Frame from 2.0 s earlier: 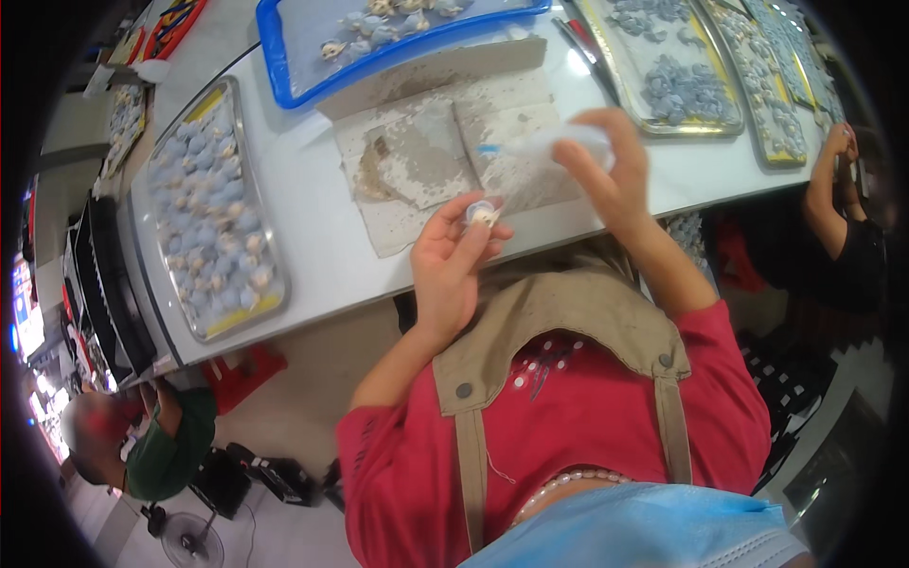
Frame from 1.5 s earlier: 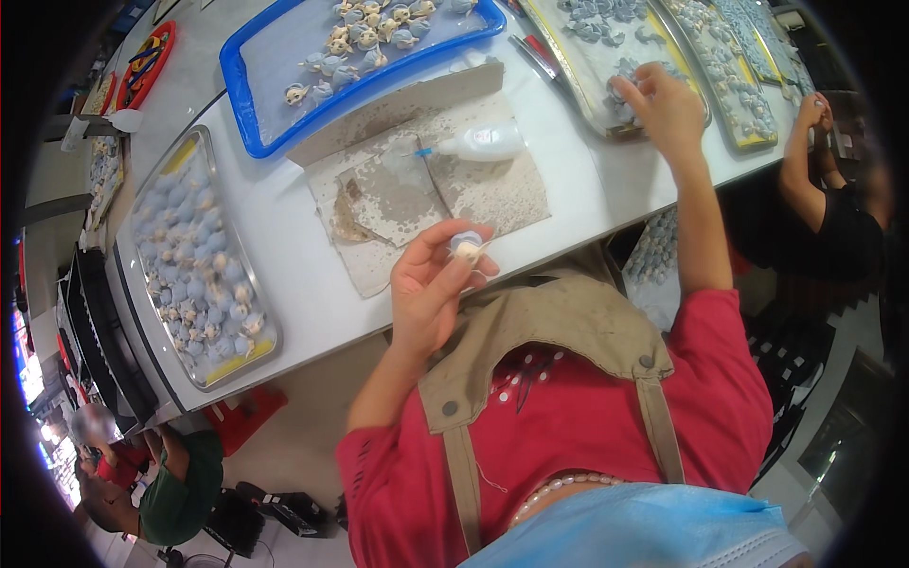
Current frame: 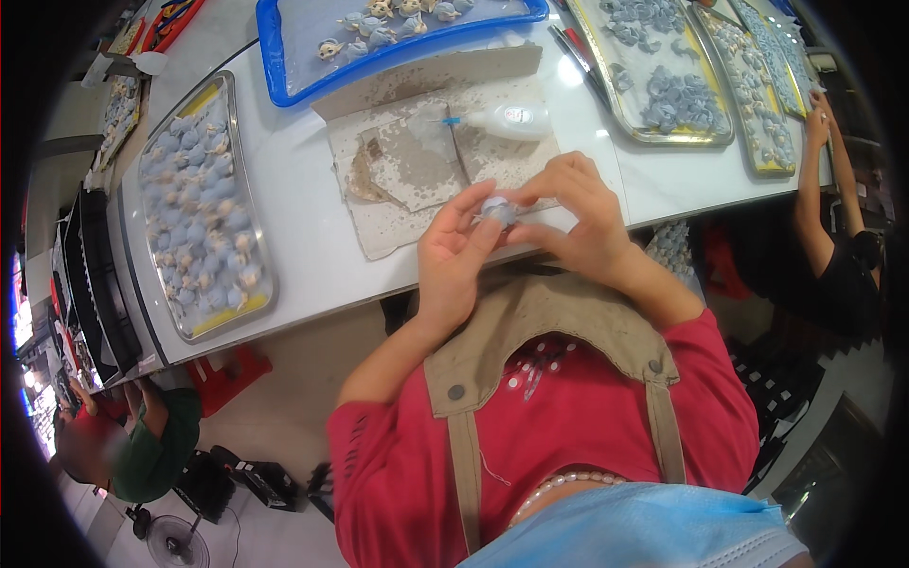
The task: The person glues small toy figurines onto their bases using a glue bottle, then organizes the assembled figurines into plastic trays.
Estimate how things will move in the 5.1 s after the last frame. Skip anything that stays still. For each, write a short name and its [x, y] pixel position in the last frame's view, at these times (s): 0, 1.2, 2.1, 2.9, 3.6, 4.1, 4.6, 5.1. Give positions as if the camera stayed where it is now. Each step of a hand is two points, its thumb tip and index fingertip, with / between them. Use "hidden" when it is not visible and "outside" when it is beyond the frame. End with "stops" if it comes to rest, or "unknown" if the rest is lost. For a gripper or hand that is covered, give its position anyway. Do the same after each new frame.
white glue bottle with blue tip: [511, 121] [511, 121] [511, 121] [511, 121] [511, 121] [520, 134] [587, 192] [579, 230]
small figurine head: [497, 212] [506, 217] [520, 241] [517, 249] hidden hidden hidden hidden
small blue-grey figurine hair piece: [501, 214] [509, 217] [521, 242] [518, 251] hidden hidden hidden hidden
small figurine head: hidden hidden hidden hidden [328, 48] [330, 61] [484, 218] [481, 228]
left hand: [495, 219]/[493, 185] [514, 229]/[510, 196] [515, 250]/[523, 218] [512, 260]/[525, 239] [225, 174]/[220, 163] [344, 67]/[328, 46] [493, 230]/[482, 195] [496, 242]/[481, 204]
right hand: [517, 234]/[529, 204] [536, 229]/[536, 206] [529, 259]/[512, 207] [526, 272]/[508, 228] [539, 118]/[541, 92] [530, 150]/[543, 126] [577, 199]/[592, 172] [557, 238]/[587, 210]

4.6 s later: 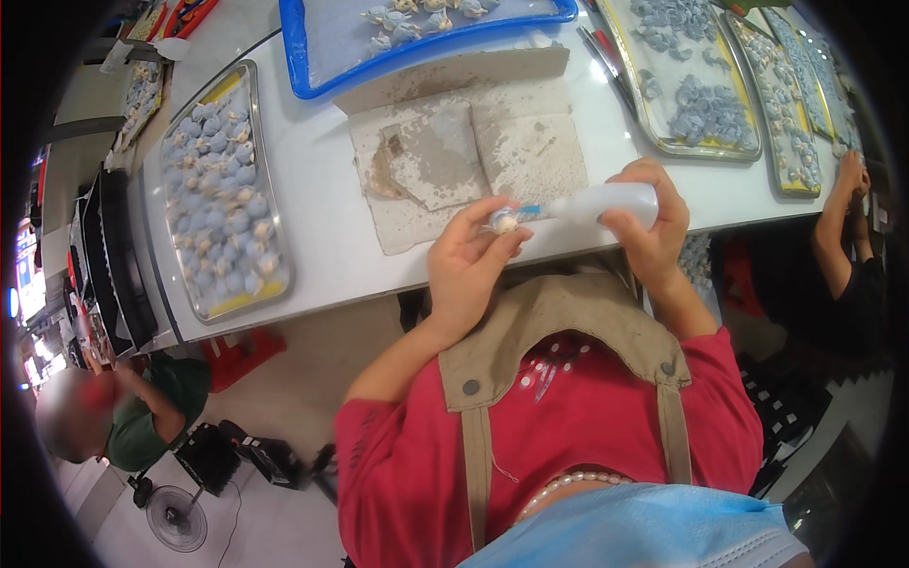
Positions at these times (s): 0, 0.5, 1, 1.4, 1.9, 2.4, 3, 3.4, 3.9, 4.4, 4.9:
white glue bottle with blue tip: [608, 204] [595, 244] [609, 236] [602, 231] [552, 138] [535, 125] stops
small figurine head: [504, 222] [500, 231] [501, 230] [505, 229] [491, 228] [501, 223] [530, 214] [516, 221] [519, 235] [547, 253] [543, 263]
small blue-grey figurine hair piece: hidden hidden hidden hidden hidden hidden [536, 230] [517, 224] [518, 236] [546, 254] [543, 264]
left hand: [512, 234]/[504, 197] [514, 246]/[502, 207] [509, 239]/[501, 208] [511, 237]/[502, 206] [492, 241]/[485, 205] [504, 236]/[499, 201] [539, 241]/[526, 187] [524, 237]/[516, 193] [521, 244]/[526, 213] [550, 278]/[548, 224] [539, 269]/[550, 240]
right hand: [597, 210]/[615, 183] [573, 248]/[606, 223] [587, 238]/[619, 215] [581, 231]/[614, 213] [554, 134]/[560, 120] [662, 96]/[658, 80] [555, 239]/[549, 226] [542, 235]/[539, 225] [548, 236]/[545, 227] [557, 291]/[523, 215] [545, 277]/[520, 231]

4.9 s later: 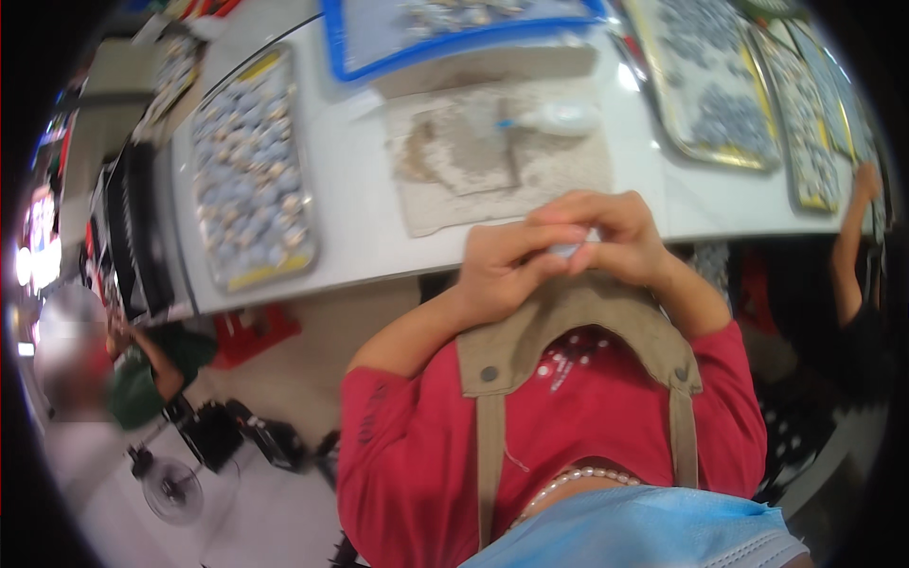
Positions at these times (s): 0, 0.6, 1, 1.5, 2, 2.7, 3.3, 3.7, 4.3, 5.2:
white glue bottle with blue tip: [560, 118] [560, 118] [560, 118] [572, 122] [639, 224] [613, 235] [619, 227] [591, 139] [568, 117] [568, 117]
small figurine head: hidden hidden [409, 18] [531, 228] [527, 209] [521, 219] [524, 216] [510, 211] [538, 211] [540, 202]
left hand: [561, 256]/[573, 229] [337, 109]/[324, 104] [412, 27]/[407, 18] [511, 211]/[542, 201] [536, 221]/[525, 180] [536, 234]/[526, 196] [533, 227]/[524, 196] [520, 224]/[509, 187] [543, 232]/[541, 191] [540, 210]/[542, 176]
right hand: [566, 265]/[545, 217] [592, 118]/[600, 92] [584, 120]/[593, 87] [572, 148]/[578, 123] [616, 232]/[651, 202] [593, 236]/[626, 215] [602, 229]/[634, 212] [585, 136]/[603, 123] [673, 83]/[684, 66] [576, 221]/[564, 192]

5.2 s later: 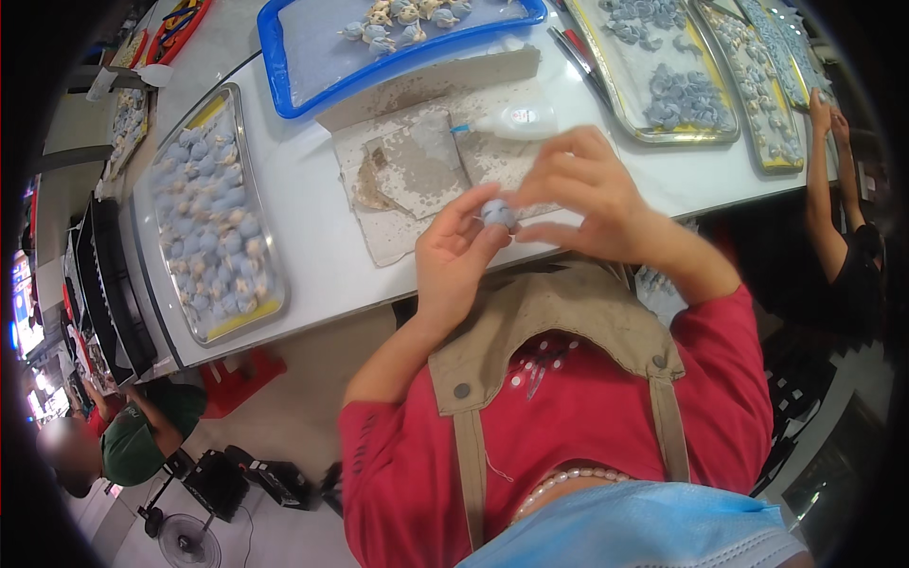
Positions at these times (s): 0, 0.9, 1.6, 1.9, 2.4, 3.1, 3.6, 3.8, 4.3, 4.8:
white glue bottle with blue tip: [517, 122] [517, 122] [517, 122] [517, 122] [517, 122] [556, 148] [580, 231] [571, 234] [585, 217] [577, 172]
small figurine head: [497, 214] [516, 237] [509, 251] [271, 250] hidden hidden hidden hidden hidden hidden
small blue-grey figurine hair piece: [500, 216] [515, 238] [509, 252] [271, 250] hidden hidden hidden hidden hidden hidden
small figurine head: hidden hidden hidden hidden [353, 31] [474, 212] [487, 228] [484, 229] [486, 227] [476, 224]
left hand: [499, 222]/[496, 187] [516, 250]/[520, 211] [506, 264]/[511, 234] [282, 251]/[260, 233] [347, 40]/[353, 12] [480, 222]/[469, 187] [499, 243]/[485, 204] [496, 243]/[483, 205] [492, 238]/[482, 205] [481, 234]/[474, 201]
right hand: [535, 228]/[518, 203] [536, 234]/[540, 198] [510, 273]/[484, 229] [519, 173]/[510, 143] [546, 112]/[551, 90] [552, 161]/[565, 140] [562, 235]/[592, 207] [555, 236]/[584, 210] [567, 221]/[598, 200] [562, 179]/[586, 161]

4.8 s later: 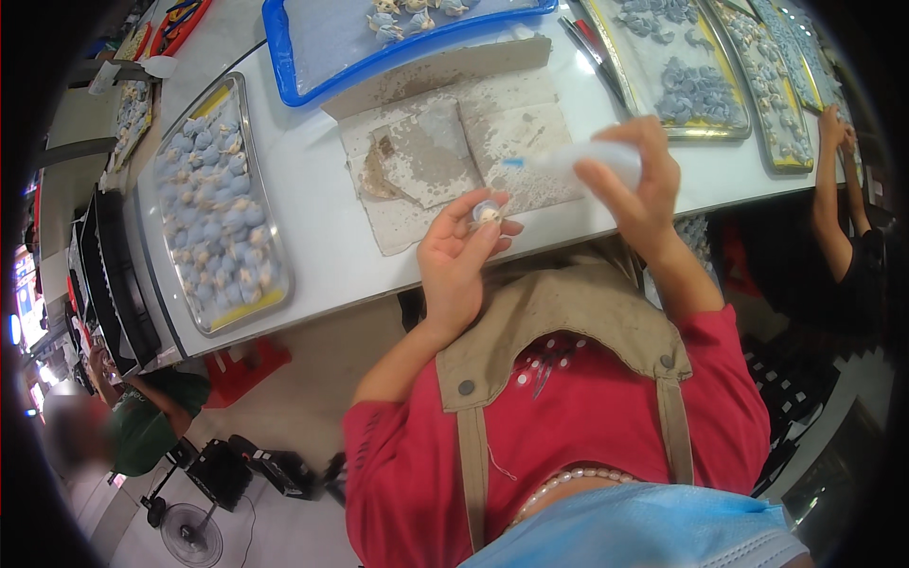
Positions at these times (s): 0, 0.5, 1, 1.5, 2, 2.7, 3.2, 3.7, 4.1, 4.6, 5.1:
white glue bottle with blue tip: [591, 163] [527, 110] [527, 110] [527, 110] [527, 110] [527, 110] [527, 110] [527, 110] [527, 110] [534, 115] [589, 194]
small figurine head: [487, 214] [488, 212] [513, 206] [517, 197] [514, 206] [543, 231] [544, 249] [259, 237] hidden hidden hidden
small blue-grey figurine hair piece: hidden hidden hidden [523, 213] [515, 209] [544, 233] [544, 251] [259, 237] hidden hidden hidden
small figurine head: hidden hidden hidden hidden hidden hidden hidden hidden hidden [392, 102] [486, 213]
left hand: [491, 224]/[485, 191] [494, 235]/[489, 190] [521, 228]/[515, 183] [538, 231]/[515, 175] [525, 225]/[514, 184] [550, 257]/[544, 202] [545, 261]/[553, 230] [268, 237]/[248, 224] [357, 35]/[373, 12] [401, 115]/[394, 81] [499, 226]/[487, 192]
right hand: [575, 171]/[600, 153] [632, 91]/[636, 85] [666, 62]/[665, 52] [546, 215]/[530, 207] [543, 222]/[536, 203] [560, 250]/[530, 182] [551, 273]/[520, 225] [551, 139]/[550, 109] [553, 117]/[559, 88] [544, 126]/[551, 93] [579, 198]/[601, 166]

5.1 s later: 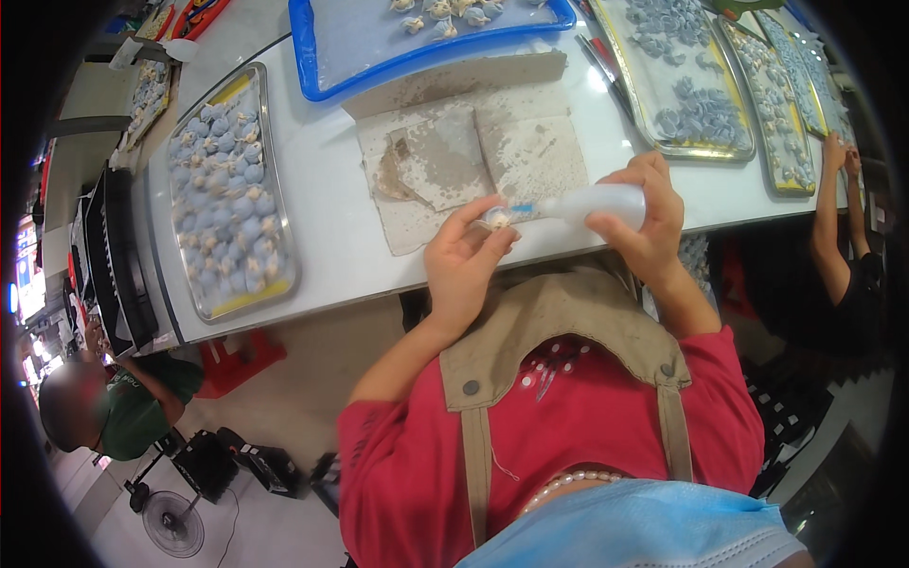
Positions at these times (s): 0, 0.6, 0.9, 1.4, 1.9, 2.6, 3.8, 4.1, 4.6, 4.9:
white glue bottle with blue tip: [598, 204] [593, 229] [602, 225] [605, 193] [547, 122] stops
small figurine head: [496, 219] [501, 228] [502, 224] [495, 220] [490, 213] [526, 203] [529, 222] [549, 232] [535, 248] [465, 232]
small blue-grey figurine hair piece: hidden hidden hidden hidden hidden [612, 151] [531, 222] [549, 234] [535, 250] [465, 234]
left hand: [508, 232]/[497, 199] [516, 243]/[503, 207] [511, 233]/[500, 205] [503, 228]/[494, 202] [496, 235]/[486, 199] [527, 218]/[521, 183] [532, 235]/[530, 195] [545, 252]/[550, 205] [526, 260]/[543, 230] [462, 246]/[455, 213]
right hand: [587, 209]/[610, 179] [574, 234]/[607, 211] [584, 228]/[615, 207] [585, 200]/[610, 182] [627, 130]/[636, 115] [608, 171]/[611, 138] [559, 222]/[563, 194] [557, 267]/[533, 198] [547, 272]/[522, 224] [496, 255]/[476, 210]

